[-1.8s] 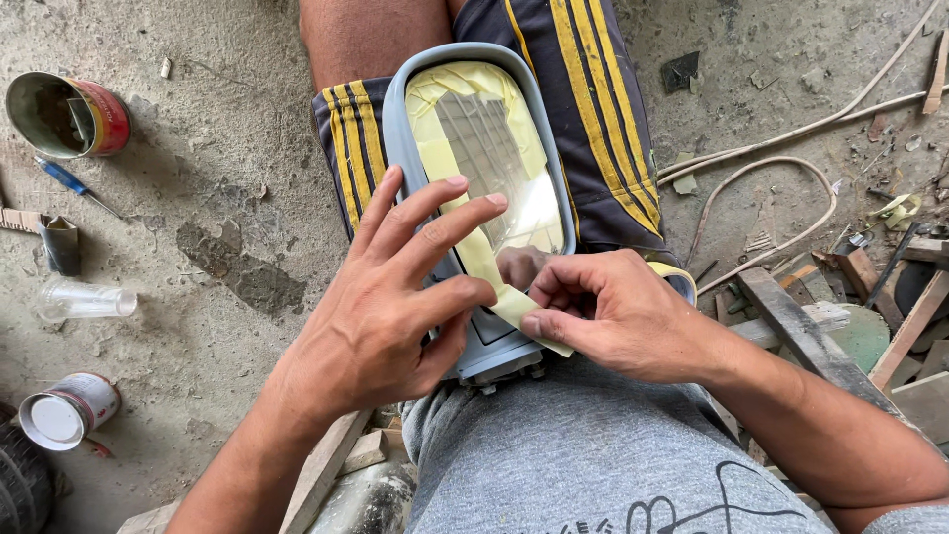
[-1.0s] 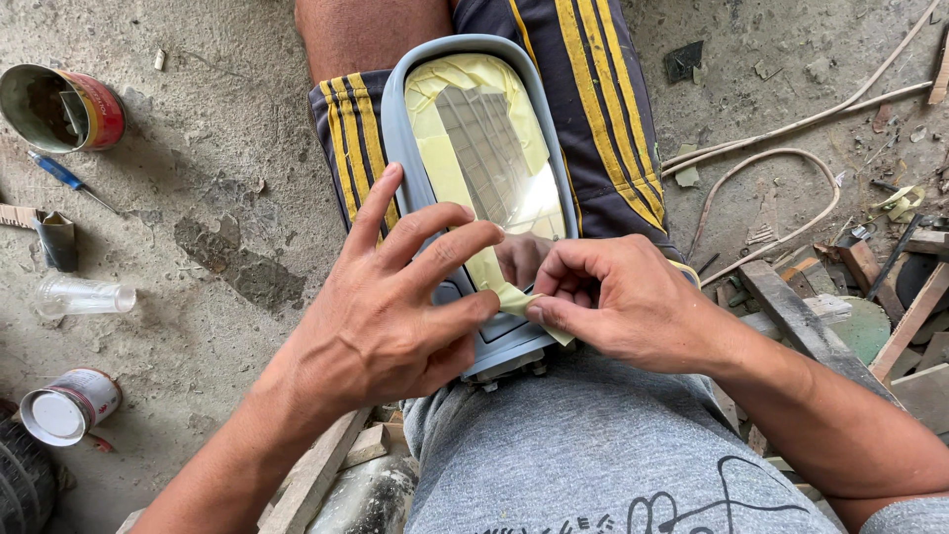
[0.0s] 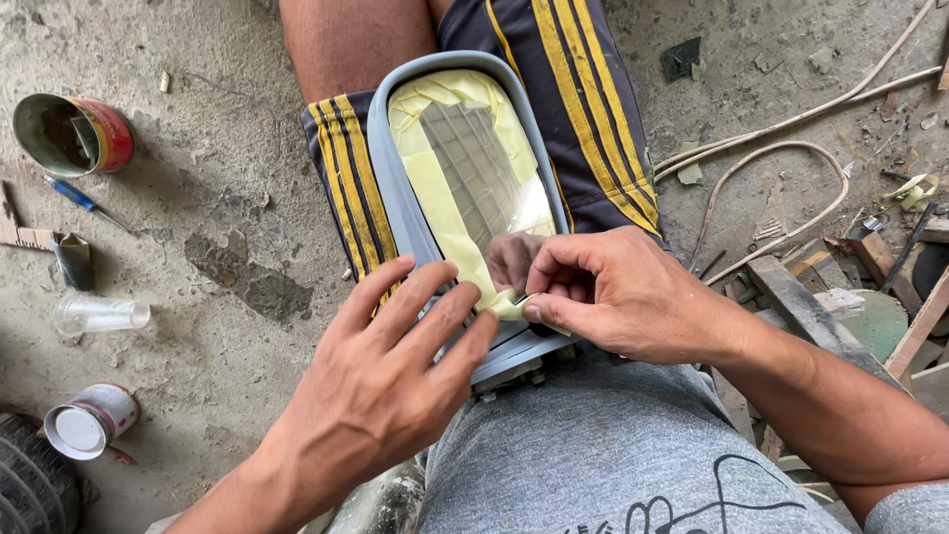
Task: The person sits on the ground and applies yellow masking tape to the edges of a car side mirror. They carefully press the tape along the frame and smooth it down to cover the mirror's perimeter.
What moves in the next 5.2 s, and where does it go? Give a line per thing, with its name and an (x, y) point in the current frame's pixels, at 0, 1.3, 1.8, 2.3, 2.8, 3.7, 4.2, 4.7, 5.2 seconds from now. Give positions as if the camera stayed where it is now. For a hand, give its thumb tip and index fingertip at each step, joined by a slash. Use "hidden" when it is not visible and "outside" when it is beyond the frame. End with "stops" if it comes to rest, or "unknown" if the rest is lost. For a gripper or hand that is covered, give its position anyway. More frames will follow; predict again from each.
gray car side mirror: (473, 220) (477, 222) (476, 219) (473, 217) (472, 217) (471, 219) (473, 223) (465, 229) (459, 233)
strip of yellow masking tape: (506, 306) (497, 300) (513, 289) (516, 287) (508, 288) (512, 283) (515, 284) (498, 293) hidden
left hand: (470, 342)/(489, 325) (473, 354)/(503, 322) (474, 367)/(504, 316) (476, 376)/(505, 314) (475, 367)/(503, 315) (479, 384)/(501, 316) (474, 370)/(503, 316) (446, 311)/(447, 295) (460, 313)/(442, 284)
right hand: (523, 313)/(541, 313) (515, 293)/(527, 280) (545, 272)/(555, 267) (537, 302)/(558, 297) (531, 277)/(552, 277) (537, 259)/(569, 249) (565, 288)/(533, 281) (534, 338)/(503, 316) (491, 309)/(480, 305)

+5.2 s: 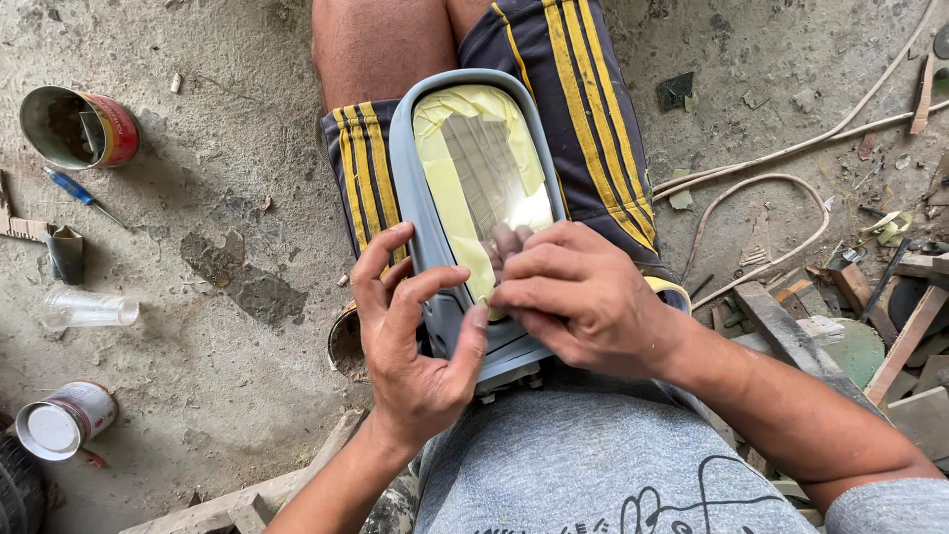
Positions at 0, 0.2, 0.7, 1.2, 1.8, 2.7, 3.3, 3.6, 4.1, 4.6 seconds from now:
gray car side mirror: (480, 230) (479, 229) (483, 230) (480, 229) (478, 229) (485, 222) (490, 228) (488, 227) (484, 232) (513, 207)
roll of yellow masking tape: (666, 297) (666, 297) (666, 297) (666, 297) (666, 297) (666, 297) (666, 297) (666, 297) (648, 324) (710, 272)
left hand: (476, 307)/(462, 277) (481, 312)/(445, 271) (498, 301)/(408, 226) (485, 306)/(406, 226) (487, 311)/(406, 226) (475, 277)/(406, 210) (436, 207)/(400, 149) (432, 207)/(397, 149) (433, 203)/(388, 148) (692, 357)/(687, 254)
right hand: (506, 305)/(495, 300) (495, 292)/(494, 251) (535, 263)/(551, 166) (477, 282)/(501, 129) (427, 182)/outside (570, 246)/(566, 207) (565, 217)/(558, 203) (553, 175)/(567, 209) (601, 286)/(616, 267) (686, 345)/(679, 327)

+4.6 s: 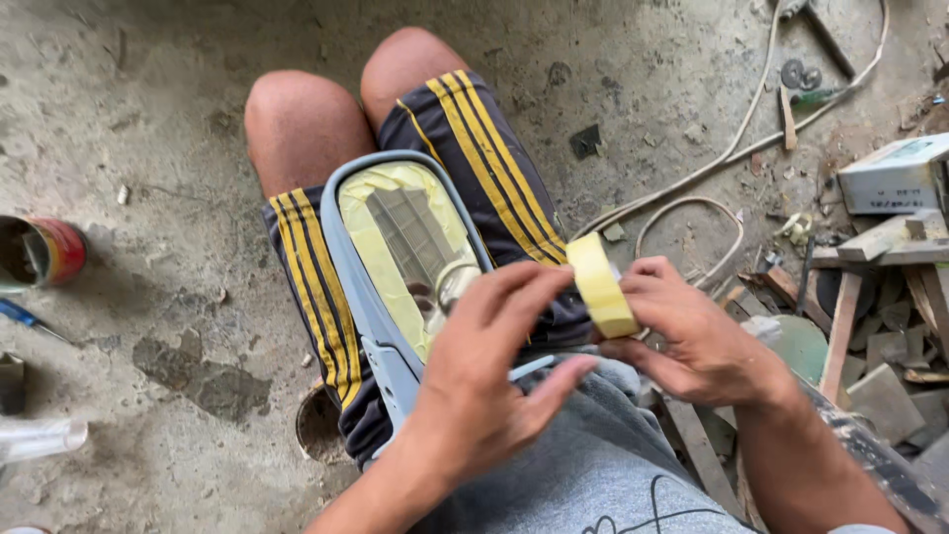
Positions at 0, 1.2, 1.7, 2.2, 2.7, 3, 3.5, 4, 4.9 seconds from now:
gray car side mirror: (415, 285) (415, 285) (415, 285) (415, 285) (415, 285) (415, 285) (425, 263) stops
roll of yellow masking tape: (605, 286) (603, 206) (586, 338) (587, 351) stops
strip of yellow masking tape: hidden (565, 213) (444, 227) (552, 265) (551, 229) (511, 242) (510, 287) (499, 295) (499, 298)
left hand: (591, 356)/(567, 272) (533, 225)/(541, 248) (441, 247)/(423, 217) (567, 253)/(564, 220) (505, 282)/(517, 291) (494, 288)/(497, 286) (487, 307)/(477, 310) (478, 318)/(466, 307) (480, 318)/(472, 304)
right hand: (602, 353)/(596, 338) (580, 235)/(557, 237) (584, 391)/(576, 359) (557, 312)/(546, 221) (539, 236)/(544, 236) (533, 284)/(531, 186) (500, 295)/(508, 291) (486, 303)/(504, 292) (484, 304)/(504, 294)

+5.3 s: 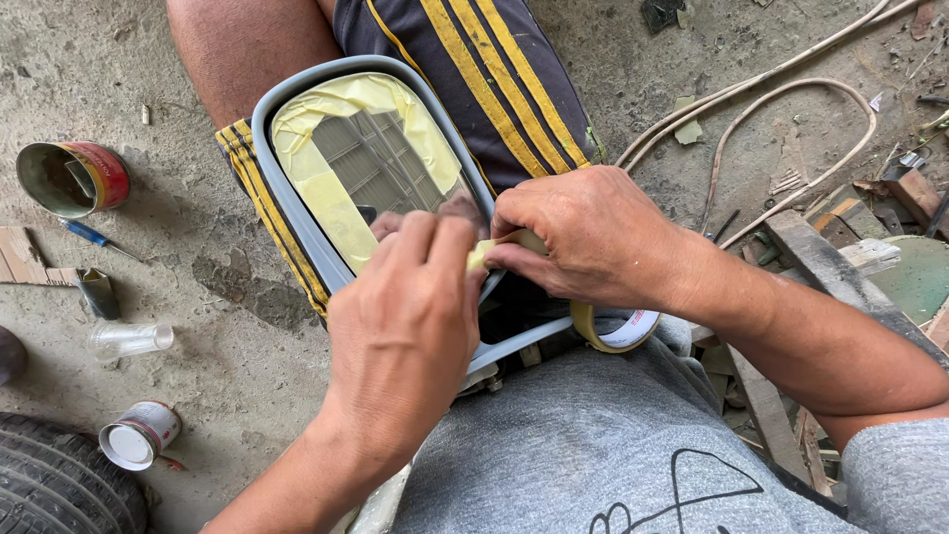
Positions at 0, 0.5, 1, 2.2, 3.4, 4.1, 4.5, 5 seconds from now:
strip of yellow masking tape: (501, 248) (504, 235) (488, 240) (485, 228) (478, 227) (462, 176) (469, 189) (476, 206)
left hand: (477, 259)/(460, 256) (496, 331)/(496, 258) (497, 321)/(496, 252) (496, 310)/(490, 266) (507, 316)/(494, 237) (481, 196)/(449, 148) (439, 151)/(439, 141) (466, 161)/(447, 175)
right hand: (482, 254)/(508, 236) (502, 246)/(514, 229) (499, 238)/(517, 225) (489, 210)/(505, 197) (463, 201)/(441, 199) (480, 153)/(476, 131) (514, 269)/(484, 215) (515, 272)/(479, 213)

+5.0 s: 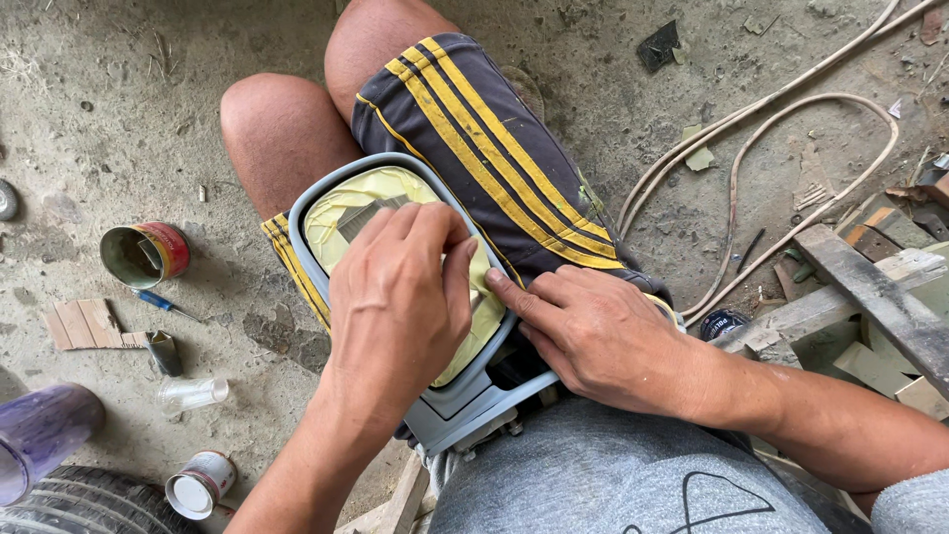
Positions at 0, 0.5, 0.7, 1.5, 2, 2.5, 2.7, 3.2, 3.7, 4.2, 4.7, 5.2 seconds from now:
gray car side mirror: (420, 297) (420, 297) (420, 297) (420, 297) (420, 297) (420, 309) (421, 310) (389, 331) stops
strip of yellow masking tape: (480, 274) (477, 268) (477, 267) (463, 251) hidden hidden hidden hidden hidden hidden hidden hidden
left hand: (467, 240)/(451, 255) (450, 228)/(439, 241) (450, 227)/(442, 238) (434, 227)/(422, 207) (412, 244)/(387, 191) (412, 246)/(377, 195) (412, 248)/(377, 190) (309, 266)/(293, 200) (305, 268)/(286, 199) (335, 262)/(285, 192) (338, 299)/(272, 205) (332, 296)/(271, 201)
right hand: (523, 327)/(485, 277) (526, 324)/(488, 277) (523, 325)/(489, 277) (487, 296)/(462, 237) (456, 298)/(440, 221) (508, 349)/(457, 285) (512, 352)/(461, 290) (468, 305)/(425, 240) (416, 258)/(373, 196) (454, 364)/(413, 285) (373, 271)/(313, 233) (357, 249)/(295, 227)

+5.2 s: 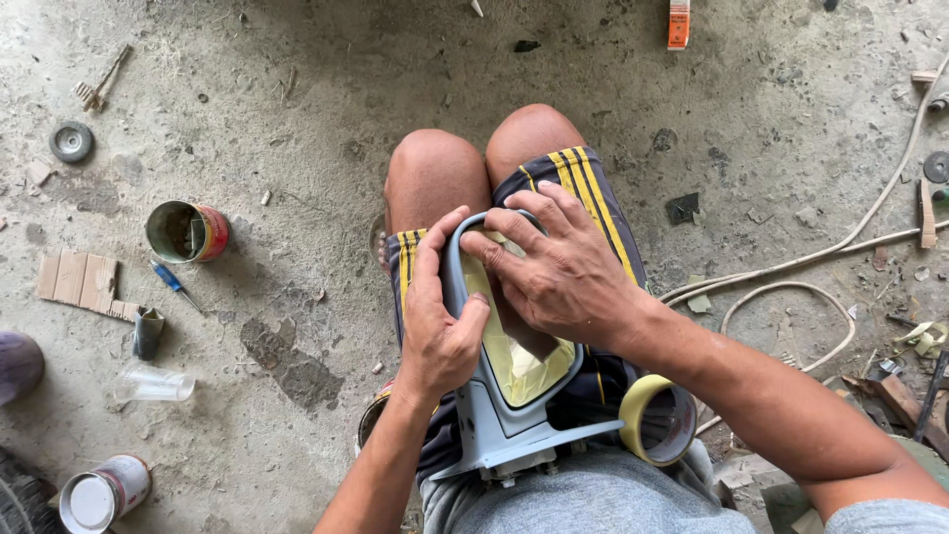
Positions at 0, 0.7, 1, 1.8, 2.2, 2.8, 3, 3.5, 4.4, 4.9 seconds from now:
left hand: (472, 299)/(460, 214) (473, 300)/(465, 216) (475, 299)/(466, 213) (476, 292)/(464, 213) (478, 264)/(467, 216) stops
right hand: (498, 270)/(465, 238) (493, 256)/(464, 246) (503, 259)/(469, 240) (538, 229)/(497, 208) (557, 263)/(530, 229) (549, 257)/(511, 225) (537, 250)/(500, 222) (573, 273)/(532, 245) (590, 367)/(585, 355) (550, 365)/(555, 357)

